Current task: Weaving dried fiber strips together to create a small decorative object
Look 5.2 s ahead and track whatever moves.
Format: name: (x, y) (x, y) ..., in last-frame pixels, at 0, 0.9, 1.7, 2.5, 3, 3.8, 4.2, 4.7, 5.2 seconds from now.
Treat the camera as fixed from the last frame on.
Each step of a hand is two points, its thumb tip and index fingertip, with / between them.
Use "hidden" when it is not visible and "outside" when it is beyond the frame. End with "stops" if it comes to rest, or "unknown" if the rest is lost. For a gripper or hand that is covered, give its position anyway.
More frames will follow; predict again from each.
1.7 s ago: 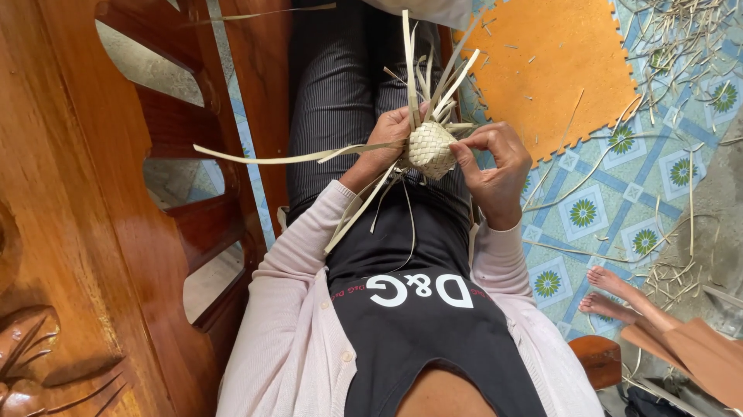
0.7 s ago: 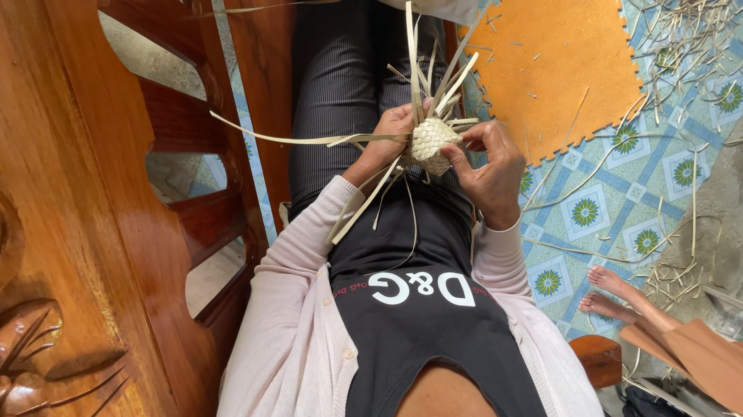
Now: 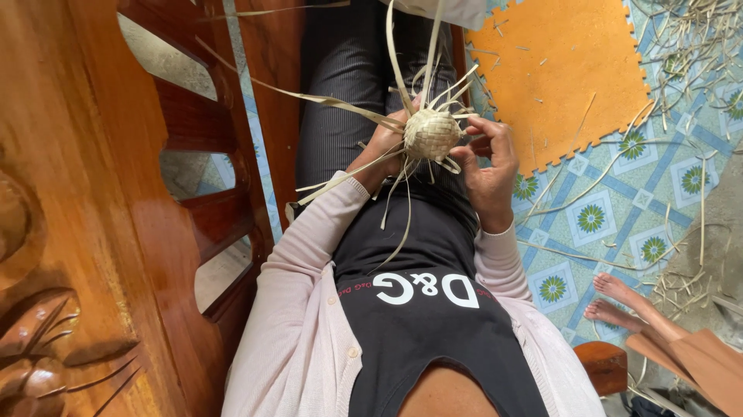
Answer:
small woven straw basket with loose strands: (431, 134) (419, 111) (441, 125) (444, 129) (444, 131) (420, 116) (421, 112) (413, 117) (430, 140)
left hand: (422, 99)/(436, 116) (393, 87)/(417, 87) (409, 100)/(428, 103) (401, 99)/(426, 103) (397, 100)/(426, 106) (394, 83)/(428, 96) (407, 92)/(416, 83) (410, 92)/(417, 72) (410, 87)/(433, 96)
right hand: (451, 146)/(470, 120) (445, 143)/(449, 133) (444, 150)/(463, 139) (442, 154)/(454, 144) (438, 157)/(451, 141) (472, 375)/(434, 390) (458, 320)/(429, 313) (422, 226)/(425, 195) (421, 180)/(457, 129)

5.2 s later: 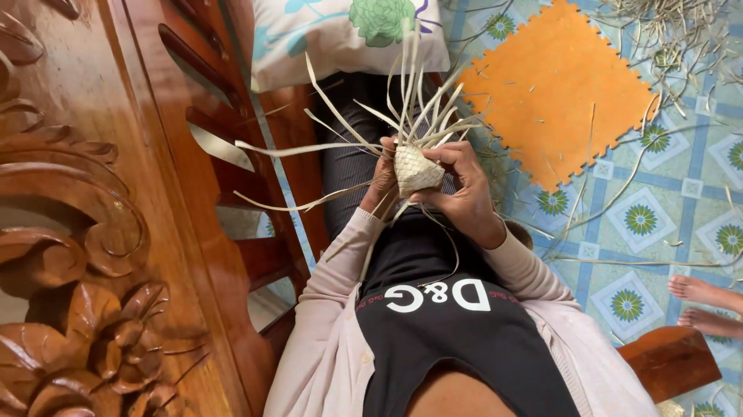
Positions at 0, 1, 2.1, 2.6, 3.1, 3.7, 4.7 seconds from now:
small woven straw basket with loose strands: (416, 168) (434, 152) (457, 121) (460, 127) (457, 127) (438, 125) (452, 119)
left hand: (393, 134)/(414, 136) (415, 127)/(434, 130) (449, 102)/(453, 94) (444, 147)/(442, 137) (435, 140)/(428, 129) (411, 136)/(433, 122) (430, 139)/(426, 126)
right hand: (409, 197)/(426, 150) (488, 129)/(473, 124) (481, 121)/(452, 118) (486, 116)/(456, 120) (481, 129)/(480, 127) (482, 141)/(475, 134) (458, 143)/(476, 116)

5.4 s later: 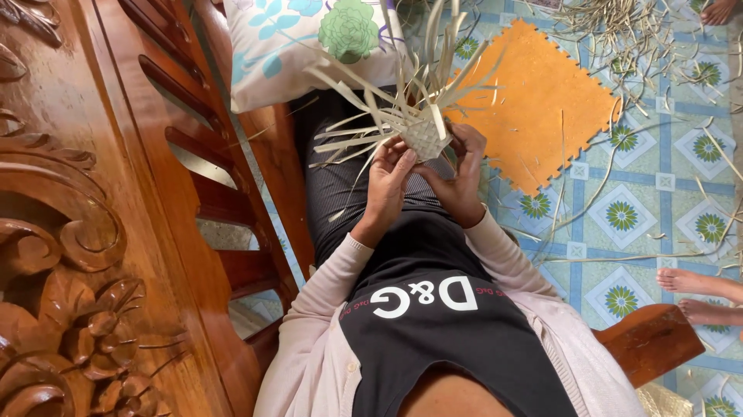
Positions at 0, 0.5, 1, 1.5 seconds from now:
left hand: (413, 152)/(405, 133) (410, 153)/(409, 132) (387, 147)/(417, 149) (391, 148)/(413, 137)
right hand: (414, 162)/(456, 125) (416, 163)/(437, 148) (428, 170)/(453, 162) (431, 159)/(434, 151)

